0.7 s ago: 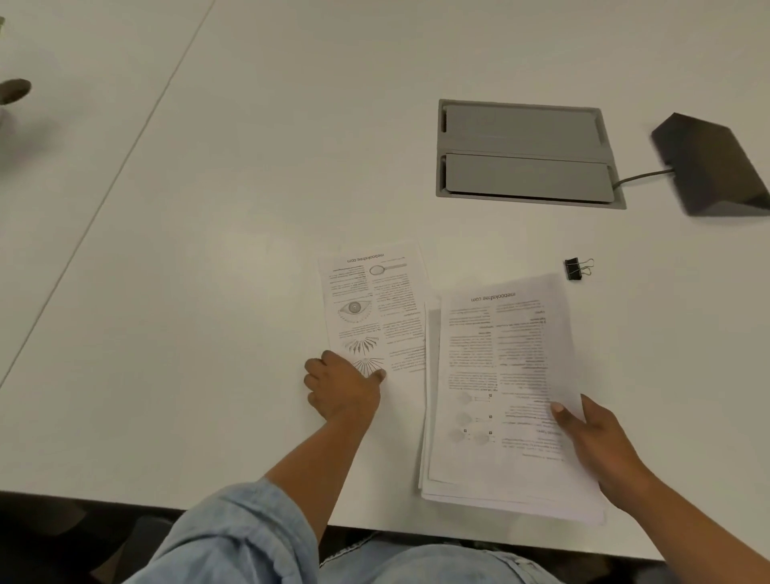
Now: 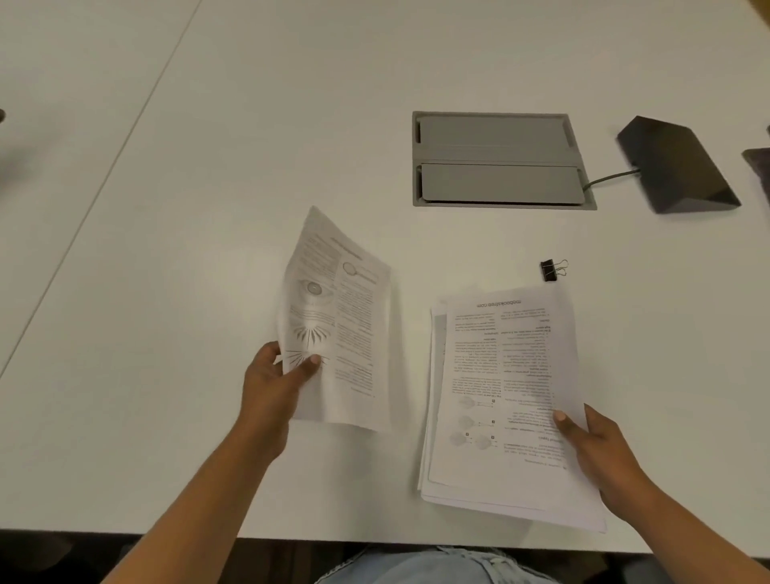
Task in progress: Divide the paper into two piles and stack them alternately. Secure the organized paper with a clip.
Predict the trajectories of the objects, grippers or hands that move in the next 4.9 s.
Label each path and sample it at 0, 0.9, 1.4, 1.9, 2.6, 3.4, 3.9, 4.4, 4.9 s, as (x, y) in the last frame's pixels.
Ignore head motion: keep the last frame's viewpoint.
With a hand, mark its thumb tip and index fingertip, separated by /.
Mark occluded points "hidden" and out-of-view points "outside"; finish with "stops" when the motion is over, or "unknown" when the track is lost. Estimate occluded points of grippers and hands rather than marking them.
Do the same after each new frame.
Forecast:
printed sheet with eye diagram: (338, 328) (455, 364) (483, 272) (474, 304) (464, 302) (467, 278) (443, 303) (440, 302) (440, 310)
stack of printed papers: (508, 403) (466, 374) (473, 277) (474, 301) (467, 299) (467, 278) (443, 303) (440, 302) (440, 310)
black binder clip: (550, 270) (550, 270) (550, 270) (550, 270) (550, 270) (550, 270) (550, 270) (543, 268) (467, 232)
left hand: (321, 358)/(307, 347) (386, 339)/(368, 350) (429, 267)/(424, 248) (440, 270)/(440, 257) (429, 286)/(431, 270) (432, 243)/(431, 236) (405, 241)/(410, 246) (396, 239)/(399, 235) (394, 249)/(396, 245)
right hand: (551, 402)/(542, 397) (522, 376)/(502, 365) (538, 302)/(523, 286) (517, 296)/(519, 273) (498, 305)/(509, 281) (497, 307)/(492, 287) (516, 294)/(522, 296) (551, 265)/(553, 267) (470, 233)/(471, 214)

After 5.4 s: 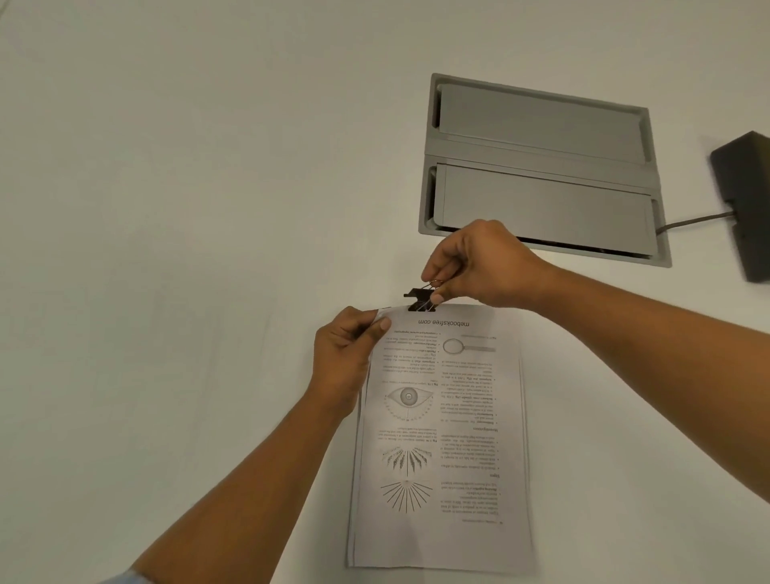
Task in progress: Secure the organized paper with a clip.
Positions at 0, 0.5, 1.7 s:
printed sheet with eye diagram: (442, 431) (437, 432) (466, 385)
stack of printed papers: (442, 431) (437, 432) (465, 388)
black binder clip: (421, 300) (415, 309) (440, 266)
left hand: (386, 323)/(391, 314) (384, 322)/(389, 314) (419, 401)/(390, 349)
right hand: (433, 302)/(425, 279) (425, 316)/(412, 271) (509, 393)/(545, 354)

